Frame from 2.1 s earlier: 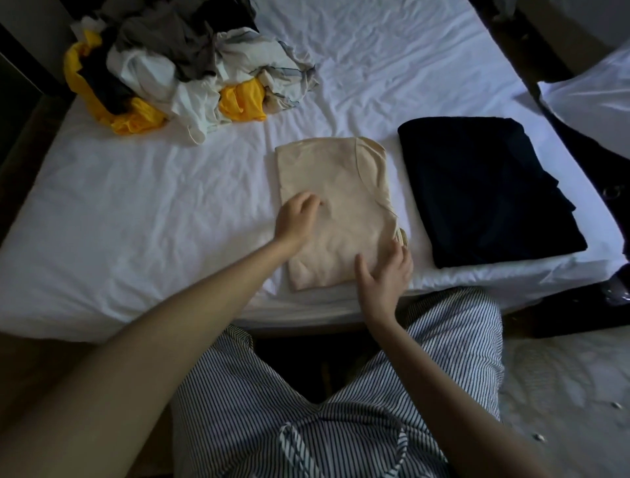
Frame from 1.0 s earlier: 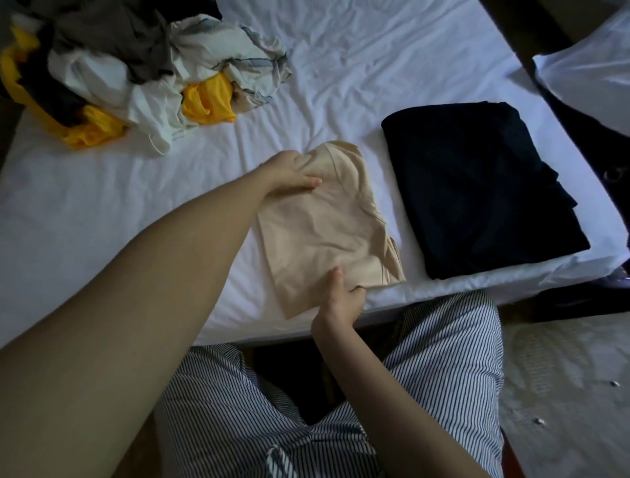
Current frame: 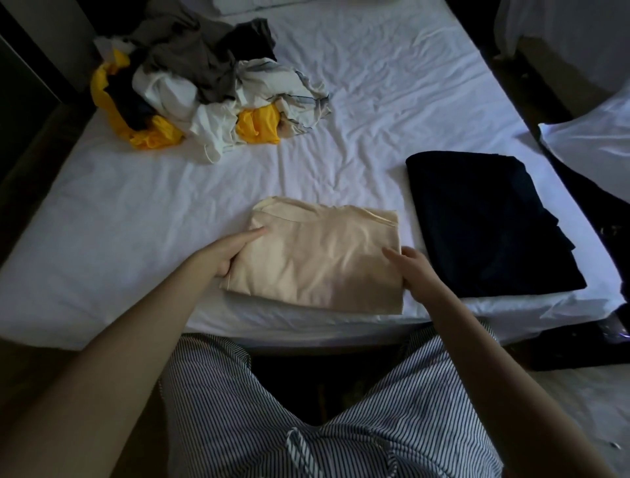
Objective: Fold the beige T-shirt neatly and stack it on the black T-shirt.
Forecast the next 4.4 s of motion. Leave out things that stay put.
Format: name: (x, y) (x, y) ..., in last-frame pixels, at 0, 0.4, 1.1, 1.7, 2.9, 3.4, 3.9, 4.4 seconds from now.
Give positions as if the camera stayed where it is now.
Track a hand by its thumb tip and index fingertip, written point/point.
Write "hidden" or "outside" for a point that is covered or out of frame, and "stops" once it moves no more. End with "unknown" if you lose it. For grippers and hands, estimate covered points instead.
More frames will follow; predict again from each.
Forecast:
beige T-shirt: (317, 257) (327, 246) (501, 203) (494, 226) (486, 224) stops
left hand: (270, 231)/(273, 242) (278, 211)/(270, 201) (489, 122)/(482, 114) (452, 217)/(447, 220) (444, 183)/(443, 192) (432, 168)/(414, 162) (465, 198)/(471, 175) (412, 198)/(409, 175)
right hand: (382, 247)/(381, 255) (401, 237)/(391, 234) (555, 257)/(555, 246) (564, 249)/(548, 254) (515, 226)/(543, 213) (472, 224)/(484, 208) (494, 218)/(497, 200) (423, 289)/(427, 262)

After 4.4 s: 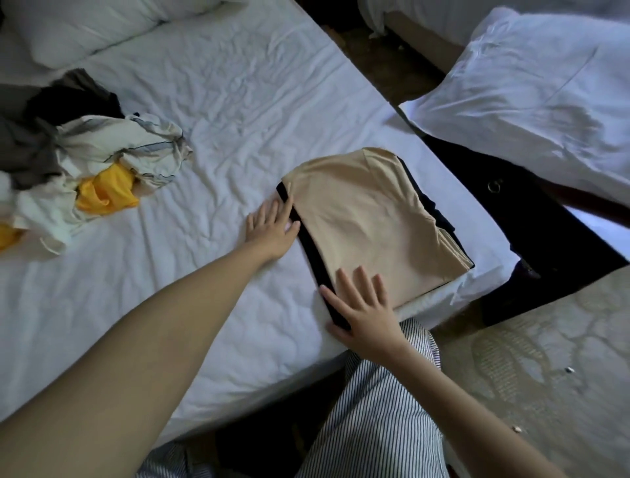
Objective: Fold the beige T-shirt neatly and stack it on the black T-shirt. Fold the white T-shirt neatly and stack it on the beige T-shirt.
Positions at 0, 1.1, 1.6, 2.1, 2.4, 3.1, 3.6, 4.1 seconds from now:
white T-shirt: (47, 215) (47, 215) (54, 212) (44, 249) (50, 260) (117, 282) (106, 308) (85, 185)
left hand: (297, 221)/(288, 197) (69, 252)/(51, 243) (98, 249)/(104, 258) (120, 322)/(116, 343) (145, 354)/(145, 371) (168, 304)/(159, 309) (162, 361)/(169, 361) (98, 202)/(96, 171)
right hand: (329, 320)/(328, 287) (176, 265)/(179, 244) (176, 271)/(182, 247) (163, 281)/(165, 273) (122, 315)/(128, 291) (241, 309)/(232, 326) (245, 263)/(238, 286) (101, 72)/(63, 53)

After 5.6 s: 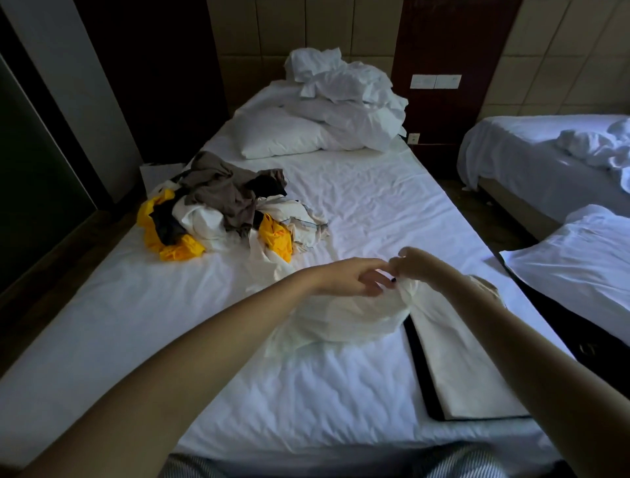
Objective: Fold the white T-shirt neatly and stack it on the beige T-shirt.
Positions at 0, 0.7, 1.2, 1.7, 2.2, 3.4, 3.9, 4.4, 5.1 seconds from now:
white T-shirt: (330, 310) (336, 312) (345, 303) (356, 323) (337, 239) (314, 244) (306, 187) (314, 222) (308, 339)
left hand: (369, 288)/(387, 278) (290, 309)/(295, 303) (256, 259)/(259, 259) (331, 318)/(325, 315) (264, 150)/(256, 145) (234, 164)/(221, 186) (214, 72)/(204, 79) (211, 199)/(203, 201) (249, 323)/(241, 313)
right hand: (393, 262)/(397, 265) (317, 318)/(324, 306) (405, 228)/(403, 240) (386, 284)/(408, 276) (412, 200)/(412, 212) (396, 161)/(408, 179) (406, 80)/(413, 90) (413, 189)/(414, 188) (371, 311)/(371, 310)

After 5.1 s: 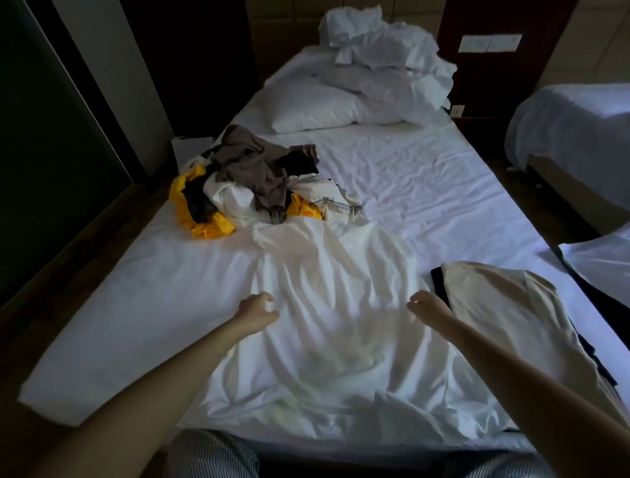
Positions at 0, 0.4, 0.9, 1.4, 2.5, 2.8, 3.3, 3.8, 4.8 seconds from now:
white T-shirt: (340, 330) (344, 329) (338, 252) (344, 263) (331, 316) (330, 316) (329, 333) stops
left hand: (279, 310)/(270, 298) (276, 302)/(262, 303) (215, 177)/(220, 177) (226, 189)/(221, 184) (234, 361)/(238, 358) (206, 346)/(214, 340) (212, 372)/(211, 366) (265, 350)/(250, 326) (278, 281)/(274, 267)
right hand: (408, 305)/(408, 304) (417, 306)/(426, 317) (477, 180)/(476, 186) (468, 184)/(472, 191) (438, 357)/(435, 368) (463, 355)/(453, 363) (451, 385)/(458, 405) (409, 361)/(422, 347) (386, 281)/(391, 263)

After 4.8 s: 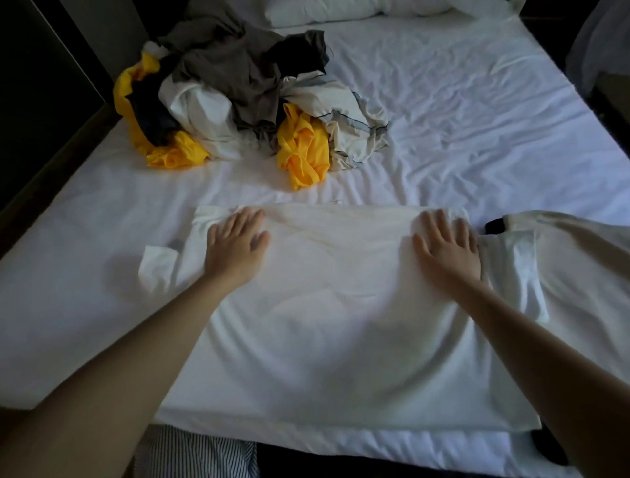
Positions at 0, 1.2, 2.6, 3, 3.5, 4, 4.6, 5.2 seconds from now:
white T-shirt: (345, 310) (345, 310) (394, 338) (397, 356) (350, 327) (305, 298) stops
left hand: (265, 232)/(262, 211) (331, 242)/(327, 222) (545, 275)/(545, 251) (588, 238)/(595, 245) (489, 227)/(515, 216) (466, 289)/(468, 251) (457, 298)/(475, 267) (385, 303)/(386, 267)
right hand: (417, 235)/(426, 210) (441, 287)/(444, 263) (563, 317)/(563, 352) (552, 335)/(576, 366) (538, 341)/(523, 312) (459, 363)/(454, 328) (424, 374)/(434, 343) (427, 372)/(431, 356)

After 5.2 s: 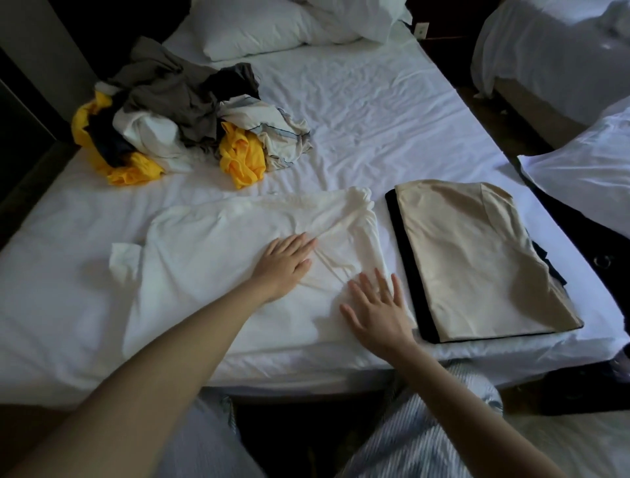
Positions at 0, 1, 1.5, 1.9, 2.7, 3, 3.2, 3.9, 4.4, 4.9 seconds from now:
white T-shirt: (256, 276) (279, 274) (259, 276) (273, 275) (236, 273) (236, 283) (234, 286) (223, 294) (277, 280) (276, 273)
left hand: (312, 258)/(316, 236) (99, 265)/(102, 260) (115, 265)/(121, 266) (83, 279)/(91, 276) (77, 259)/(77, 266) (96, 277)/(92, 281) (107, 283)/(117, 283) (106, 291)/(83, 306) (184, 311)/(197, 292) (190, 293)/(194, 278)
right hand: (342, 297)/(353, 294) (160, 296)/(162, 264) (151, 294)/(154, 267) (160, 284)/(163, 262) (77, 249)/(88, 247) (89, 242)/(97, 251) (104, 240)/(99, 248) (91, 226)/(85, 231) (221, 250)/(216, 240) (192, 260)/(189, 242)

